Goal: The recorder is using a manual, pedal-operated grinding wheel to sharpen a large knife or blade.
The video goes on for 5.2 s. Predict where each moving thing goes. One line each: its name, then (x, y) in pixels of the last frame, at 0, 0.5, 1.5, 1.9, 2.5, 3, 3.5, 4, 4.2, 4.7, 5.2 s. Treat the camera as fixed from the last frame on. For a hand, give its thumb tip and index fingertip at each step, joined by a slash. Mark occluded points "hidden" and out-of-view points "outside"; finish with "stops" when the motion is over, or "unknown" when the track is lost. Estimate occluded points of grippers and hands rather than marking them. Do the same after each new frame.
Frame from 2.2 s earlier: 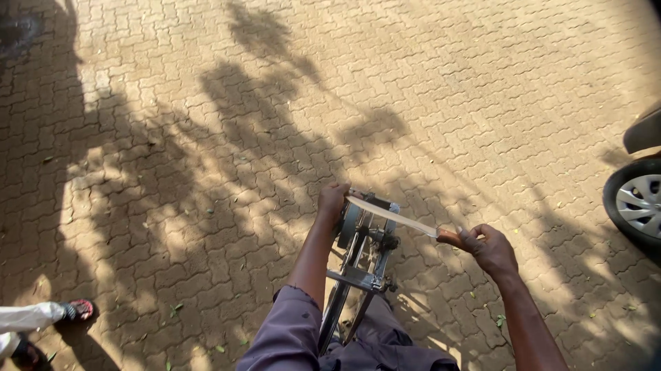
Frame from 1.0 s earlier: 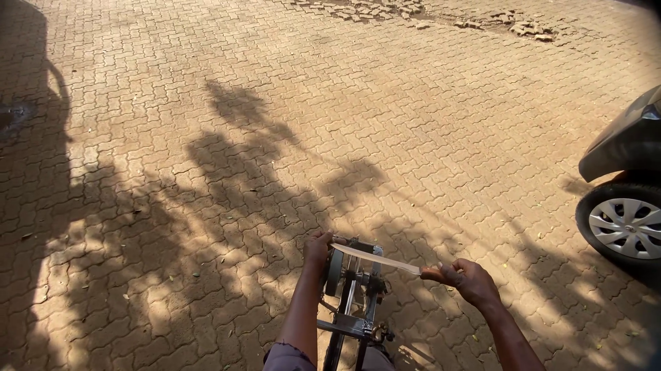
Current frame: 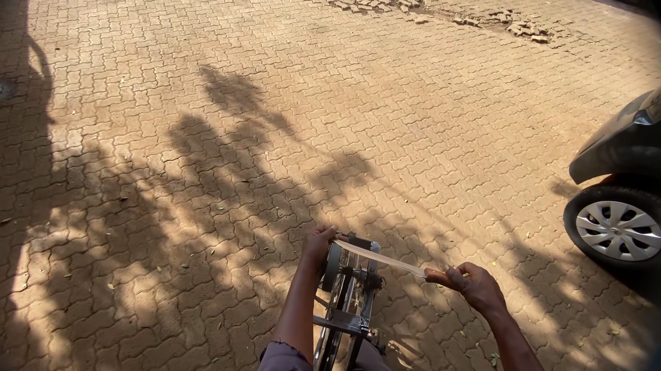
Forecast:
large knife with wooden handle: (399, 265) (395, 261) (421, 263) (422, 272) (407, 273) (414, 255) (421, 251) (414, 247) (408, 246) (399, 260) (400, 267)
left hand: (333, 225)/(333, 233) (331, 224)/(332, 232) (349, 232)/(348, 242) (357, 234)/(356, 244) (341, 220)/(343, 234) (339, 225)/(342, 237) (346, 229)/(347, 241) (341, 228)/(343, 239) (336, 224)/(338, 233) (316, 221)/(332, 230) (319, 222)/(329, 229)
right hand: (447, 271)/(457, 282) (444, 270)/(455, 280) (470, 263)/(483, 270) (477, 268)/(471, 287) (455, 298)/(442, 316) (458, 249)/(473, 257) (470, 243)/(484, 250) (459, 239)/(474, 248) (452, 239)/(469, 249) (446, 257)/(434, 277) (439, 277)/(430, 298)

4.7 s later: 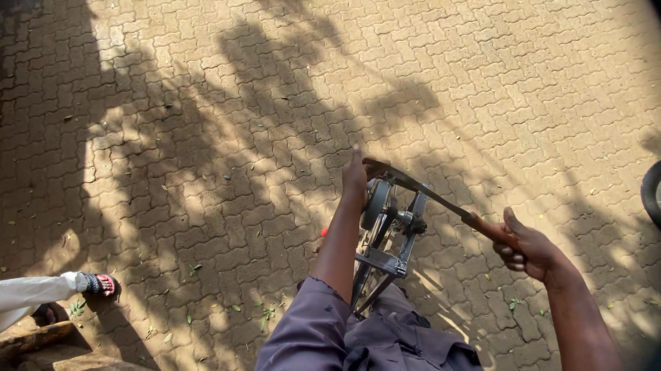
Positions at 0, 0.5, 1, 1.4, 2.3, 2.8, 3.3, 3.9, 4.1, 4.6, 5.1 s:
large knife with wooden handle: (446, 204) (446, 211) (451, 200) (445, 195) (452, 195) (456, 191) (450, 184) (451, 205) (450, 206) (438, 195) (440, 200)
left hand: (359, 148)/(375, 160) (363, 149)/(372, 158) (373, 155)/(377, 162) (375, 153)/(382, 160) (374, 157)/(376, 162) (379, 158)/(381, 163) (373, 150)/(380, 156) (349, 145)/(374, 153) (358, 146)/(372, 155) (369, 149)/(375, 158) (370, 152)/(377, 160)
right hand: (504, 210)/(482, 228) (492, 231)/(473, 249) (506, 211)/(513, 222) (504, 206)/(513, 217) (510, 202)/(521, 211) (516, 196)/(531, 206) (506, 186)/(519, 192) (507, 230)/(477, 248) (501, 229)/(477, 243) (496, 209)/(505, 219) (495, 214)/(504, 224)

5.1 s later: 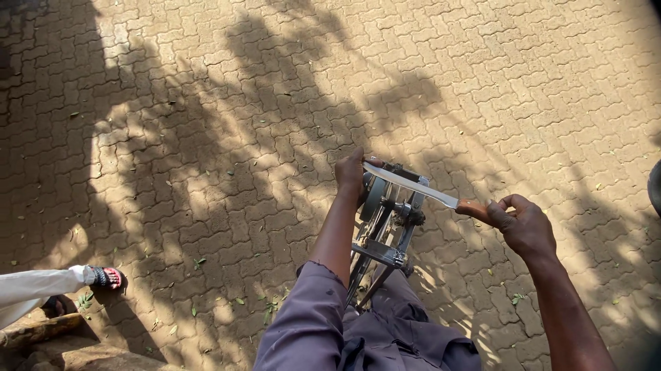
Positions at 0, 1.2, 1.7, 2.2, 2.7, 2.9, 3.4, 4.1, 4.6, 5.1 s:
large knife with wooden handle: (434, 194) (428, 194) (428, 193) (410, 185) (428, 193) (430, 194) (433, 190) (441, 192) (423, 187) (433, 197)
left hand: (364, 149)/(371, 157) (360, 150)/(367, 159) (360, 149)/(365, 157) (354, 149)/(359, 156) (336, 140)/(356, 151) (338, 143)/(359, 154) (359, 153)/(363, 160) (366, 155)/(368, 163) (354, 151)/(361, 159) (340, 146)/(359, 153)
right hand: (488, 204)/(498, 214) (481, 204)/(490, 216) (481, 204)/(489, 215) (462, 196)/(473, 206) (483, 204)/(456, 226) (485, 212)/(460, 236) (481, 196)/(497, 211) (492, 197)/(508, 210) (474, 193)/(491, 206) (491, 212)/(460, 236)

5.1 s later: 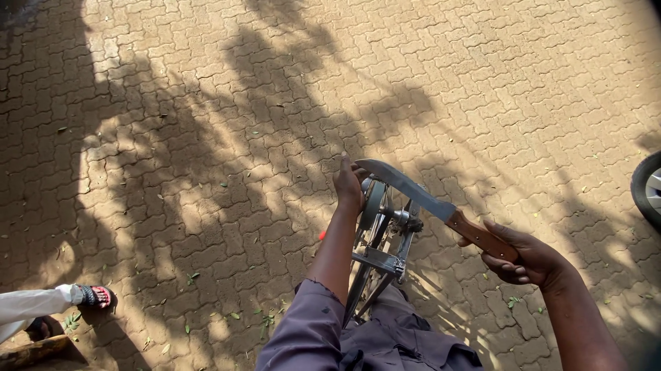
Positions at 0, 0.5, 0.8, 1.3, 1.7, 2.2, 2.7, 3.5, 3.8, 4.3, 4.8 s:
large knife with wooden handle: (434, 205) (437, 201) (444, 195) (429, 192) (417, 200) (431, 210) (419, 222) (442, 221) (430, 215) (343, 187) (428, 209)
left hand: (341, 154)/(360, 161) (363, 161)/(370, 169) (367, 164)/(368, 174) (356, 161)/(363, 167) (345, 158)/(352, 162) (334, 158)/(359, 163) (345, 150)/(368, 148) (381, 197)/(351, 186) (368, 195)/(347, 191) (288, 180)/(268, 181) (369, 187)/(348, 185)
right hand: (491, 220)/(461, 243) (486, 208)/(491, 230) (495, 195)/(514, 207) (478, 195)/(496, 207) (474, 202)/(473, 220) (484, 225)/(457, 248) (460, 266)/(453, 263) (471, 238)/(479, 226) (463, 235)/(469, 224) (377, 201)/(382, 191) (459, 228)/(464, 218)

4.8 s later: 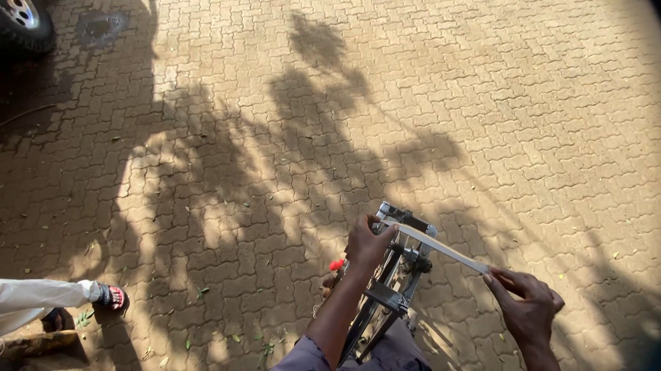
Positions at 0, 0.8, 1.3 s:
large knife with wooden handle: (454, 255) (383, 227) (467, 263)
left hand: (395, 226)/(374, 221) (330, 210)/(311, 208) (404, 232)/(379, 223)
right hand: (486, 278)/(492, 269) (415, 245)/(421, 235) (490, 282)/(498, 273)

